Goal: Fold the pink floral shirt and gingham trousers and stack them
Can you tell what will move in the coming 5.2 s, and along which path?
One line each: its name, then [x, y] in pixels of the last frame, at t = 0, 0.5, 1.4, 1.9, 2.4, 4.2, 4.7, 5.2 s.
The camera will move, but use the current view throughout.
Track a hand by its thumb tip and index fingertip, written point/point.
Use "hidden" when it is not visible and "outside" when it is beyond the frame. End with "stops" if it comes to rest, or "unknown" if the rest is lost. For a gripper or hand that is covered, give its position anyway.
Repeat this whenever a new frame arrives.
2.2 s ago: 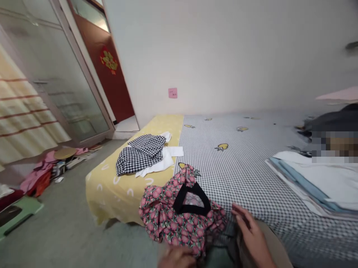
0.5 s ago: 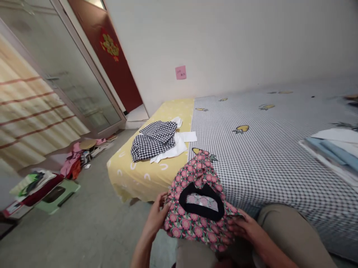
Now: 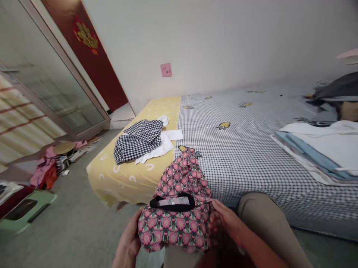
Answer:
pink floral shirt with black trim: [178, 208] [182, 208] [180, 216] [187, 121] hidden [239, 219] [237, 202] [234, 181]
left hand: [147, 208]/[151, 206] [148, 216]/[149, 217] [142, 219]/[146, 226] [51, 61]/[73, 62] unknown

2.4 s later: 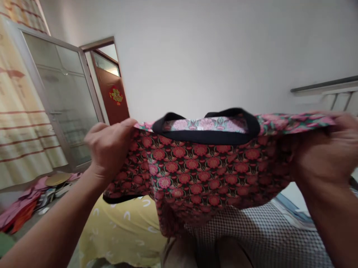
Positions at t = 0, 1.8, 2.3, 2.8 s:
pink floral shirt with black trim: [204, 170] [227, 261] [220, 235] [214, 211]
left hand: [131, 124]/[134, 126] [161, 253]/[164, 252] unknown
right hand: [301, 123]/[300, 115] [290, 243]/[298, 247] unknown

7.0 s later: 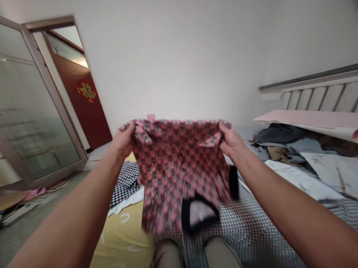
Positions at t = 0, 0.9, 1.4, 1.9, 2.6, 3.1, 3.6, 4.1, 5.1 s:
pink floral shirt with black trim: [182, 170] [183, 195] [190, 209] [188, 208] [188, 208] [193, 200] [185, 194] [189, 198] [197, 212]
left hand: [136, 122]/[139, 126] [149, 205]/[150, 211] [140, 228]/[145, 225] [155, 224]/[160, 209] [171, 181]/[169, 175] [170, 181]/[168, 175] [170, 181]/[169, 175] [151, 179]/[149, 176] [179, 189]/[182, 181]
right hand: [217, 121]/[218, 122] [218, 195]/[220, 194] [248, 224]/[247, 225] [229, 199]/[224, 199] [208, 169]/[207, 166] [223, 169]/[220, 166] [195, 181]/[191, 175] [202, 174]/[204, 169] [202, 174]/[204, 169]

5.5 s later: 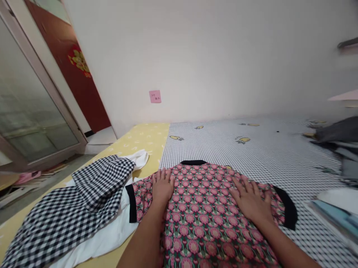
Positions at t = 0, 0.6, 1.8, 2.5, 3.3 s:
pink floral shirt with black trim: [204, 227] [204, 227] [213, 244] [218, 238] [216, 235]
left hand: [172, 179]/[169, 170] outside/[166, 246] outside unknown
right hand: [231, 189]/[234, 178] outside/[267, 238] unknown

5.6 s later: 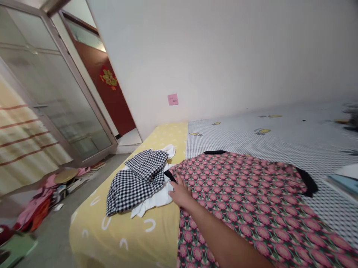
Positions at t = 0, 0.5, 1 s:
pink floral shirt with black trim: [246, 212] [256, 207] [279, 248]
right hand: [169, 191]/[167, 182] [211, 168]/[210, 162] [255, 220]/[252, 207]

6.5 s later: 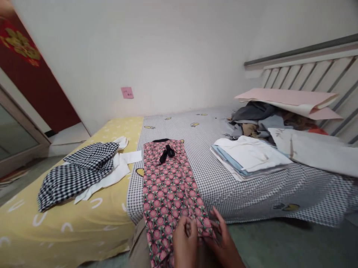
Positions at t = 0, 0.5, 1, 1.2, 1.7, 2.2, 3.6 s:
pink floral shirt with black trim: [171, 192] [176, 195] [175, 194] [174, 196] [174, 209] [171, 195] [171, 195]
left hand: [193, 216]/[191, 230] [147, 249]/[149, 244] [153, 220]/[149, 216] [153, 223]/[152, 215] [145, 256]/[144, 254] unknown
right hand: [207, 234]/[212, 210] [213, 229]/[211, 219] [189, 210]/[188, 201] [189, 209]/[188, 202] [203, 239]/[193, 225] [191, 177]/[187, 173] [185, 144]/[185, 139]

